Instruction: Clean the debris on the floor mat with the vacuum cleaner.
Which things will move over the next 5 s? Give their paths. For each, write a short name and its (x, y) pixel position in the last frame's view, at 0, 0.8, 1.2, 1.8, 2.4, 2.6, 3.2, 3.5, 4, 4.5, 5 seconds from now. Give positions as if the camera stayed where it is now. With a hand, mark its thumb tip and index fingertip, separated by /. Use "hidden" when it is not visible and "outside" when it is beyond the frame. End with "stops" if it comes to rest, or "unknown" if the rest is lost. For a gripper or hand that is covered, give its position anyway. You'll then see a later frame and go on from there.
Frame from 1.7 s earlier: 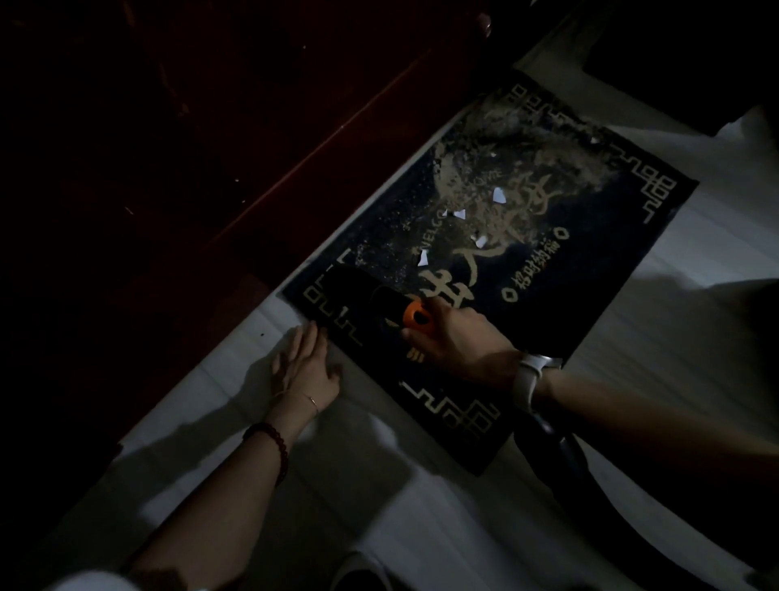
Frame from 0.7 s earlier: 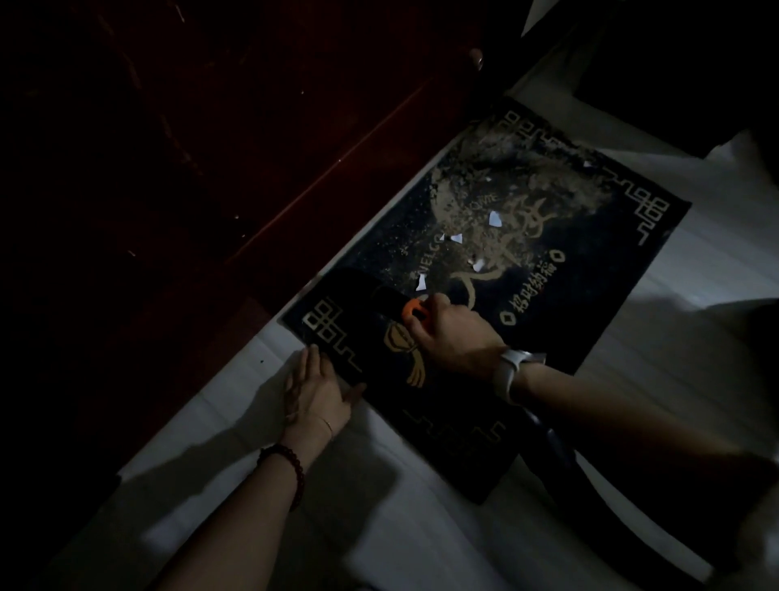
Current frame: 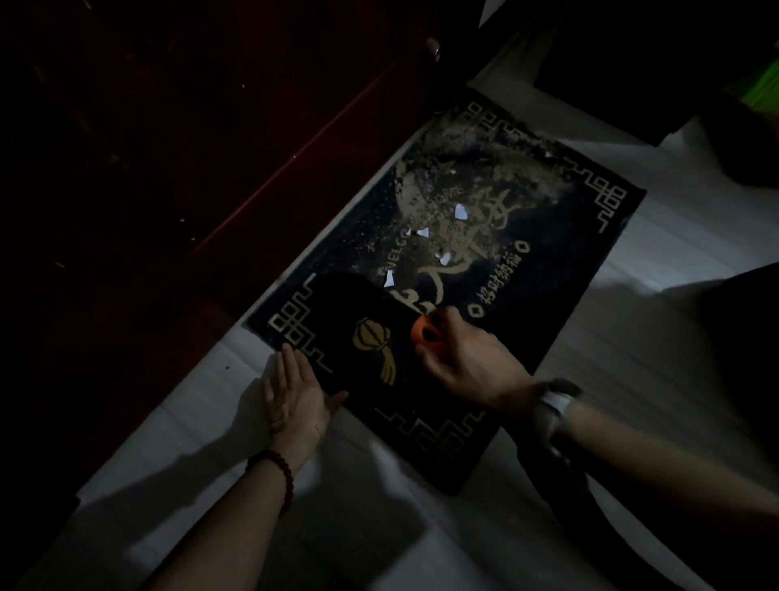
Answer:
black vacuum hose with orange handle and brush nozzle: (425, 331) (449, 336) (414, 309) (461, 338) (434, 290) (482, 330) (482, 343) (506, 370) (484, 384) (430, 380) (461, 430)
left hand: (348, 384)/(293, 344) (345, 385)/(303, 341) (342, 386)/(305, 340) (344, 386)/(306, 341) (344, 386)/(306, 340) (343, 386)/(304, 341) (343, 385)/(305, 340) (345, 385)/(303, 340) (344, 384)/(303, 339) (351, 405)/(300, 366) (325, 408)/(300, 361)
right hand: (416, 343)/(427, 310) (439, 344)/(450, 315) (404, 318)/(418, 296) (451, 348)/(460, 322) (425, 297)/(436, 276) (470, 344)/(477, 314) (471, 359)/(480, 336) (493, 382)/(503, 357) (471, 397)/(481, 371) (420, 390)/(430, 360) (450, 443)/(461, 423)

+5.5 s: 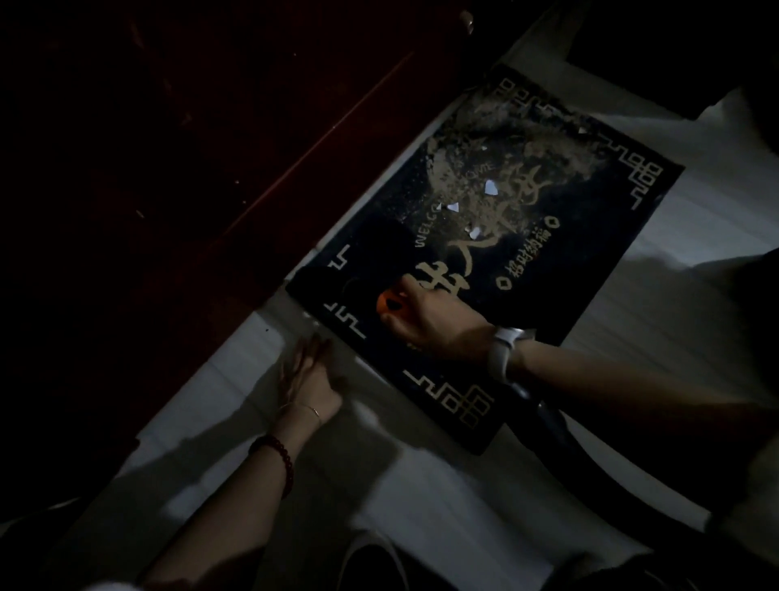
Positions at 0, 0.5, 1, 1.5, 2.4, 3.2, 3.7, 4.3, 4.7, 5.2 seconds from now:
black vacuum hose with orange handle and brush nozzle: (391, 303) (408, 338) (468, 372) (534, 402) (523, 325) (625, 224) (669, 196) (647, 190) (665, 184) (676, 182)
left hand: (338, 374)/(323, 329) (313, 349)/(297, 304) (326, 345)/(314, 306) (394, 380)/(382, 337) (418, 358)/(381, 293) (450, 296)/(408, 243) (430, 310)/(374, 254) stops
right hand: (384, 312)/(395, 291) (398, 348)/(406, 324) (458, 384)/(464, 357) (525, 411)/(527, 386) (515, 337)/(524, 311) (609, 225)/(626, 218) (658, 190)/(666, 196) (639, 185)/(638, 193) (652, 177)/(649, 187) (675, 170)/(653, 193)

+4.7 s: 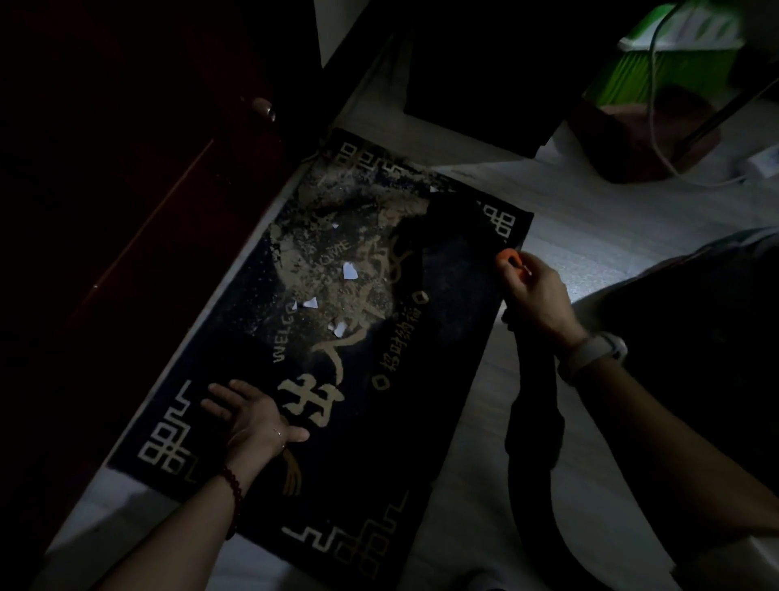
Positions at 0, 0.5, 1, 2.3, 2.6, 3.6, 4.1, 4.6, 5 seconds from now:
black vacuum hose with orange handle and brush nozzle: (509, 261) (521, 250) (520, 270) (534, 245) (504, 273) (487, 279) (496, 265) (518, 272) (487, 260)
left hand: (306, 437)/(229, 381) (308, 439)/(230, 382) (308, 439)/(230, 382) (340, 412)/(262, 370) stops
right hand: (495, 258)/(497, 262) (517, 239)/(504, 262) (509, 280)/(521, 290) (526, 247)/(527, 262) (499, 282)/(502, 283) (482, 292)/(496, 285) (490, 286)/(512, 267) (509, 294)/(527, 285) (474, 279)/(500, 254)

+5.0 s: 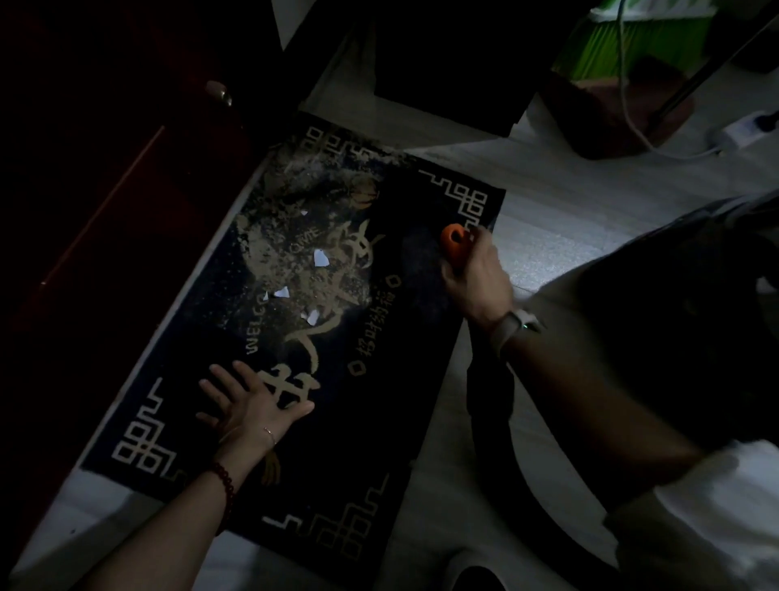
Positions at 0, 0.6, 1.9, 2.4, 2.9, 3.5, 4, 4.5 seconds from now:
black vacuum hose with orange handle and brush nozzle: (456, 240) (480, 303) (493, 316) (521, 298) (535, 271) (468, 312) (444, 342) (399, 366)
right hand: (443, 260)/(469, 233) (464, 313)/(482, 269) (478, 326)/(494, 285) (504, 305)/(521, 278) (517, 276)/(541, 244) (452, 325)/(471, 277) (429, 354)/(442, 300) (385, 379)/(391, 321)

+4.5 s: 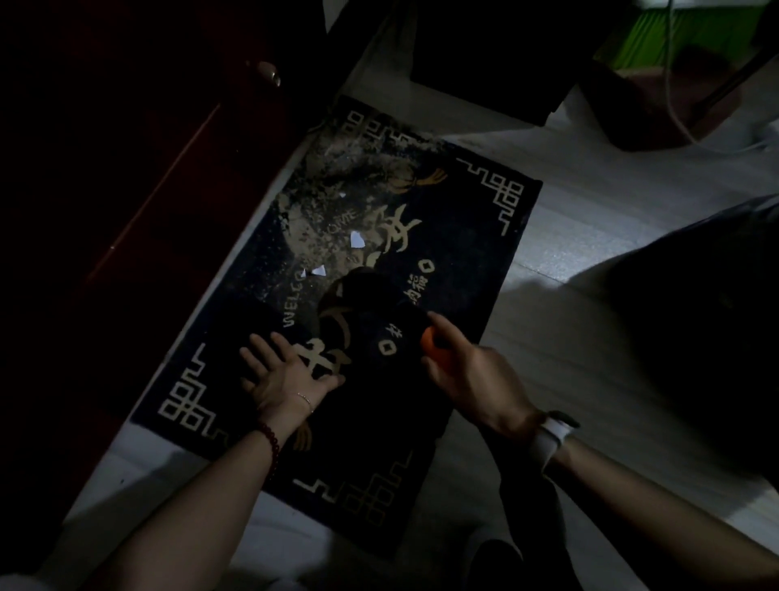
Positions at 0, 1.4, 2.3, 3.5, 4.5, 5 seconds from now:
black vacuum hose with orange handle and brush nozzle: (435, 342) (443, 259) (384, 300) (451, 322) (455, 330) (458, 330)
white paper scrap: (357, 240) (357, 240) hidden (317, 267) (315, 271) (300, 286)
left hand: (342, 374)/(271, 332) (341, 371)/(271, 330) (343, 372)/(271, 329) (313, 278)/(307, 268) (295, 275)/(299, 262) (289, 280)/(289, 278)
right hand: (421, 354)/(428, 299) (429, 271)/(437, 227) (377, 309)/(377, 256) (432, 334)/(426, 293) (434, 342)/(426, 301) (437, 340)/(428, 300)

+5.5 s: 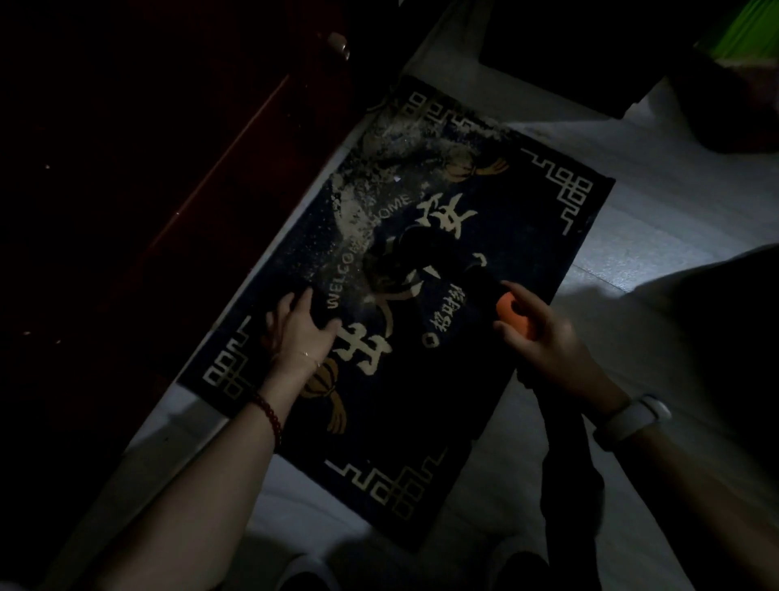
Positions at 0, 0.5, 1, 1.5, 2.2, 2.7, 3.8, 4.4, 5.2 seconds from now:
black vacuum hose with orange handle and brush nozzle: (514, 313) (450, 360) (426, 343) (385, 408) (449, 327) (445, 302) (454, 220) (448, 181) (411, 214)
left hand: (335, 315)/(306, 283) (351, 371)/(301, 311) (328, 377)/(286, 321) (321, 376)/(285, 321) (324, 381)/(264, 328) (323, 380)/(265, 323) (321, 377)/(263, 322) (321, 380)/(266, 317) (322, 384)/(275, 301)
right hand: (494, 321)/(500, 275) (441, 377)/(446, 314) (416, 358)/(420, 300) (384, 415)/(376, 357) (436, 333)/(438, 284) (434, 312)/(438, 257) (439, 235)/(463, 205) (428, 195)/(456, 179) (396, 226)/(414, 206)

